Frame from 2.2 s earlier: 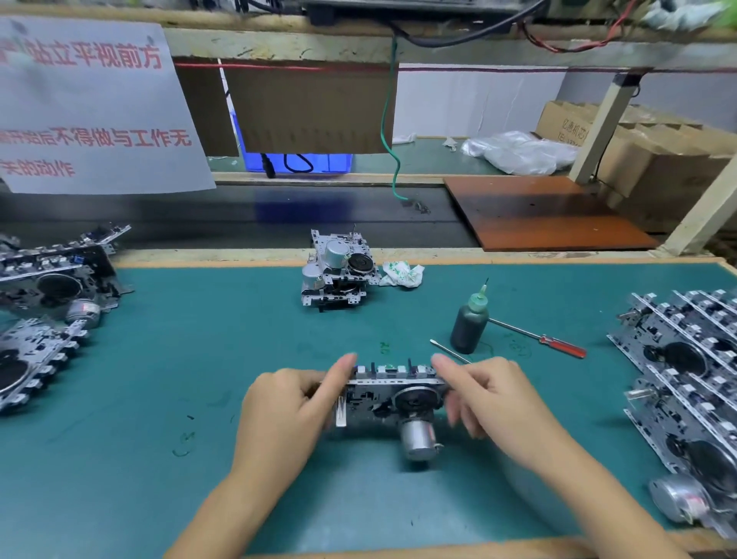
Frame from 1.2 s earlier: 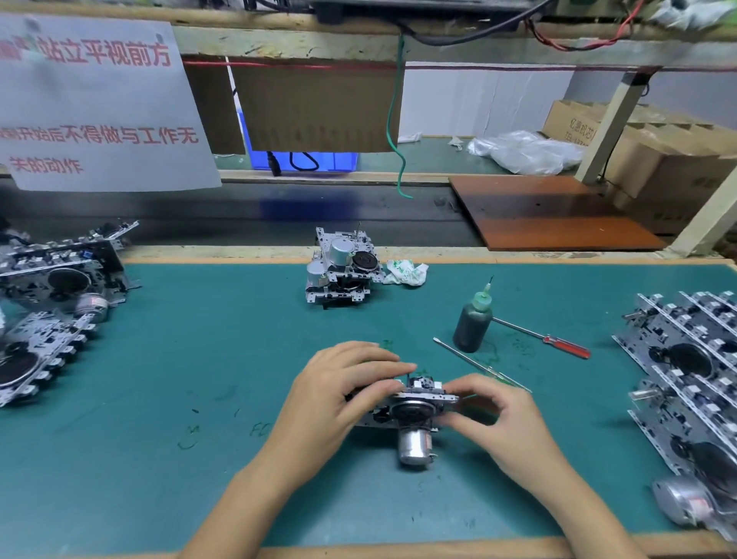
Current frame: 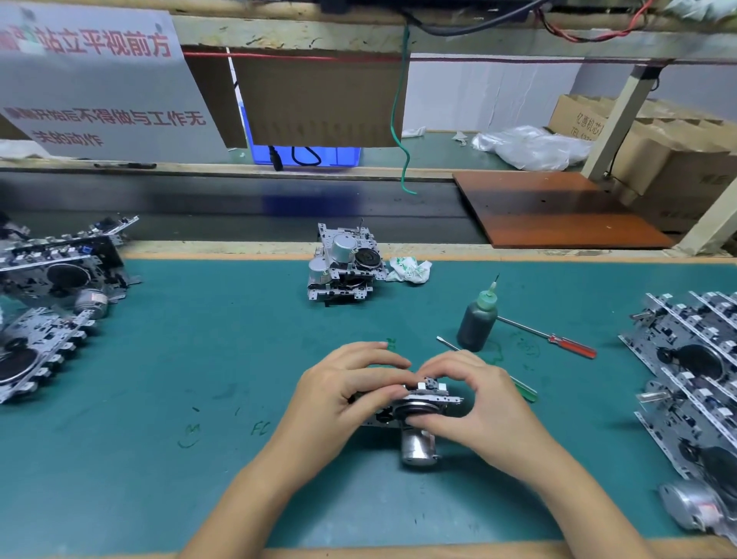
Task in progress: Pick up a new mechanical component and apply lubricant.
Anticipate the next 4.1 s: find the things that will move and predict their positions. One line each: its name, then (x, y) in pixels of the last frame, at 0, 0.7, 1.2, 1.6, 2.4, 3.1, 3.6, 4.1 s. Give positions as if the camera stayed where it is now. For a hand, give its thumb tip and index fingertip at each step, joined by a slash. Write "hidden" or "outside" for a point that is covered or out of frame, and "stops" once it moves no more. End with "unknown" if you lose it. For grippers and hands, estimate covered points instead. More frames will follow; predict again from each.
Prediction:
metal cassette mechanism with motor: (398, 410) (403, 408) (402, 406) (406, 406) (405, 404) (396, 408) (522, 378) (675, 294)
left hand: (403, 381)/(421, 356) (401, 380)/(422, 355) (402, 380)/(422, 368) (405, 379)/(423, 352) (404, 374)/(425, 369) (385, 383)/(385, 374) (517, 327)/(492, 322) (677, 240)/(670, 231)
right hand: (403, 420)/(410, 387) (435, 418)/(448, 415) (408, 416)/(412, 388) (410, 415)/(413, 382) (439, 415)/(444, 406) (404, 388)/(434, 381) (519, 344)/(573, 366) (676, 254)/(728, 287)

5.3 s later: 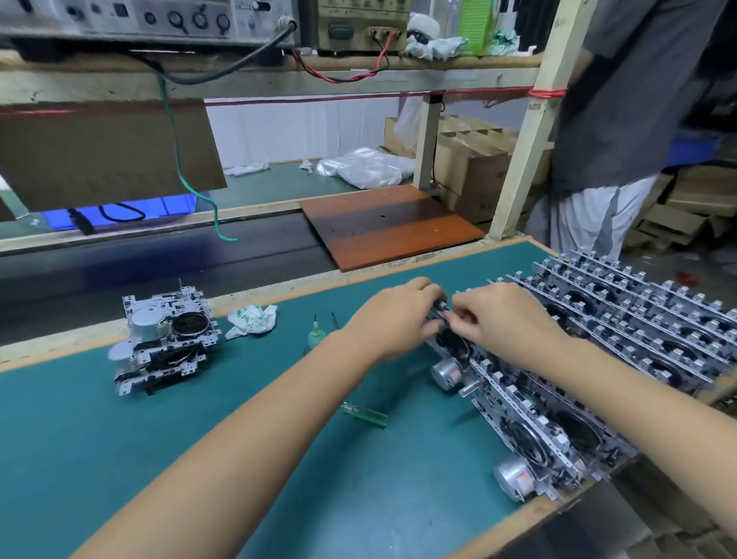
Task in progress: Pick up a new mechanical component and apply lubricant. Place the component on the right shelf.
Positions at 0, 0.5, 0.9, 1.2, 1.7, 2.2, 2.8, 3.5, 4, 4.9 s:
metal cassette mechanism with motor: hidden hidden hidden outside outside (180, 454) (236, 462) (243, 460) (240, 470) (181, 436)
green-handled screwdriver: (349, 409) (349, 409) (349, 409) (349, 409) (349, 409) (349, 409) (349, 409) (338, 403) (330, 402) (314, 400)
left hand: (442, 317)/(441, 293) (412, 328)/(419, 296) (5, 553)/(19, 511) outside outside (152, 511)/(155, 498) (231, 547)/(202, 415) (239, 524)/(212, 416) outside/(212, 420) (150, 400)/(235, 383)
right hand: (444, 310)/(469, 322) (399, 309)/(416, 318) outside outside outside (234, 455)/(215, 456) (350, 436)/(309, 411) (332, 434)/(307, 414) (249, 558)/(230, 402) (257, 420)/(295, 431)

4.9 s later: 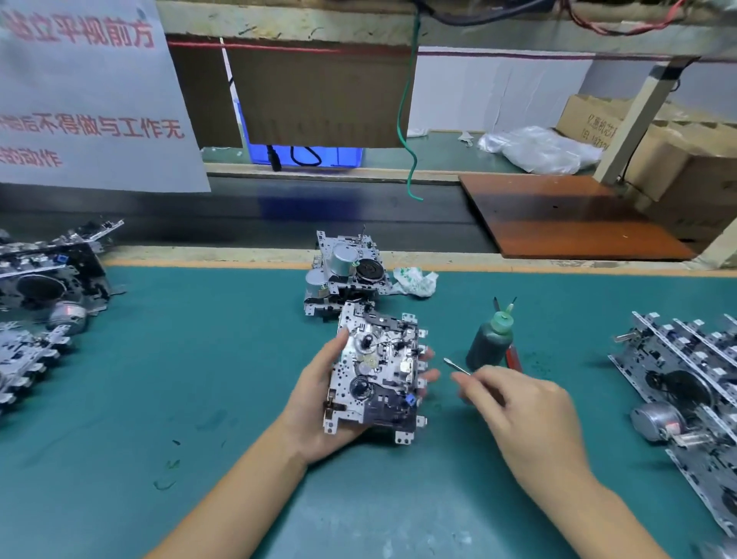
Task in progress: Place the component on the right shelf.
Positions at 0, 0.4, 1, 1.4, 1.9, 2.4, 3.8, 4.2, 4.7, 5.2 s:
dark lubricant bottle with green nozzle: (491, 343) (491, 343) (491, 343) (491, 343) (491, 343) (491, 343) (502, 334) (500, 339) (497, 341) (503, 340)
green-handled screwdriver: (484, 382) (473, 401) (463, 420) (472, 432) (473, 424) (489, 402) (476, 412) stops
left hand: (370, 332)/(419, 339) (348, 317)/(405, 340) (350, 327)/(411, 355) (351, 326)/(411, 353) (357, 327)/(411, 353) (325, 317)/(409, 347) (360, 336)/(417, 357) stops
right hand: (441, 382)/(466, 406) (457, 385)/(468, 395) (410, 376)/(430, 420) (410, 382)/(445, 430) (406, 379)/(458, 426) (446, 347)/(455, 393) (506, 318)/(484, 323) (500, 318)/(490, 336) (485, 316)/(485, 338) (503, 320)/(490, 330)

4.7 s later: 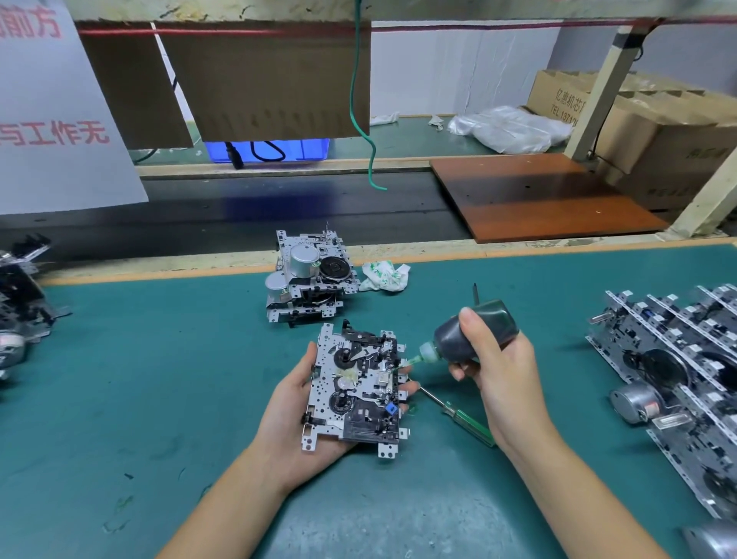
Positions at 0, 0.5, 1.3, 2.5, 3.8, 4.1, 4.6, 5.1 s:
metal cassette mechanism with motor: (356, 388) (355, 390) (355, 408) (385, 439) (390, 456) (387, 454) (391, 458) (365, 429)
dark lubricant bottle with green nozzle: (469, 334) (474, 333) (452, 335) stops
left hand: (324, 340)/(388, 358) (324, 340)/(388, 359) (311, 329)/(392, 376) (382, 512)/(305, 508) (367, 541)/(293, 534) (363, 509)/(288, 526) (365, 527)/(288, 530) (309, 404)/(266, 464)
right hand: (452, 310)/(457, 332) (470, 314)/(460, 324) (449, 362)/(436, 338) (415, 490)/(463, 477) (422, 499)/(474, 484) (414, 530)/(470, 495) (420, 522)/(472, 495) (408, 397)/(435, 461)

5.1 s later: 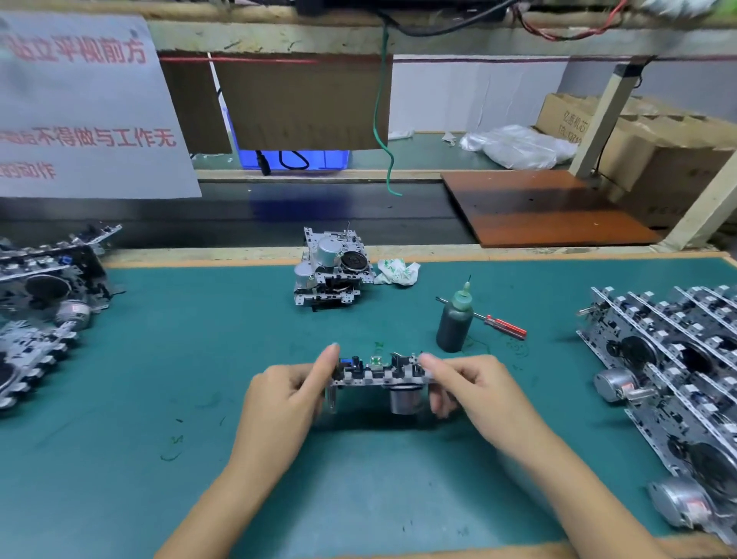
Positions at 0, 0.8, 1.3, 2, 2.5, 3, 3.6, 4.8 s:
metal cassette mechanism with motor: (380, 380) (387, 363) (388, 366) (388, 365) (388, 365) (388, 366) (380, 368) outside
left hand: (338, 354)/(298, 407) (396, 339)/(413, 320) (395, 343)/(412, 333) (393, 340)/(415, 326) (394, 339)/(413, 326) (400, 340)/(414, 332) (376, 342)/(392, 334) outside
right hand: (416, 355)/(436, 413) (393, 373)/(398, 342) (389, 374)/(394, 344) (397, 373)/(397, 338) (395, 372)/(396, 343) (406, 370)/(428, 361) (416, 346)/(430, 339) outside

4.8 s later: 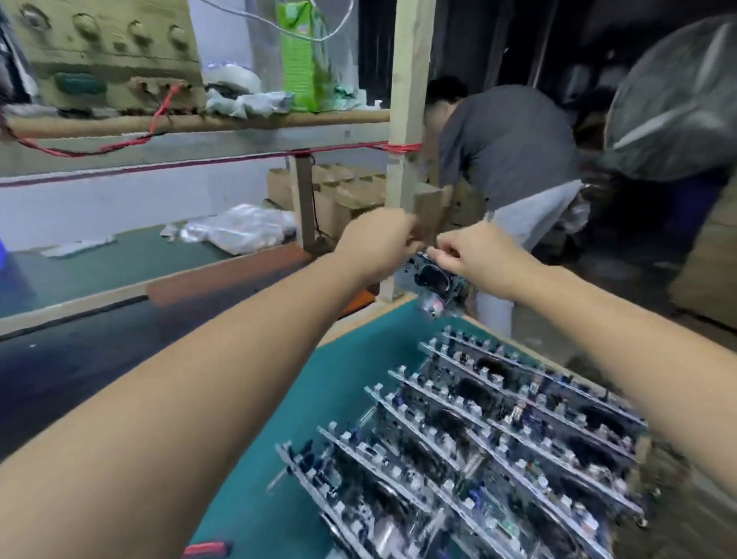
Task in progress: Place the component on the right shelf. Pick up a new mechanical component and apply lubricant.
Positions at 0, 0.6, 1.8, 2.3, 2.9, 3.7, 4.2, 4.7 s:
metal cassette mechanism with motor: (435, 280) (448, 313) hidden hidden hidden hidden hidden hidden
left hand: (420, 237)/(411, 233) (419, 296)/(426, 273) unknown
right hand: (428, 247)/(459, 261) (428, 273)/(452, 272) unknown

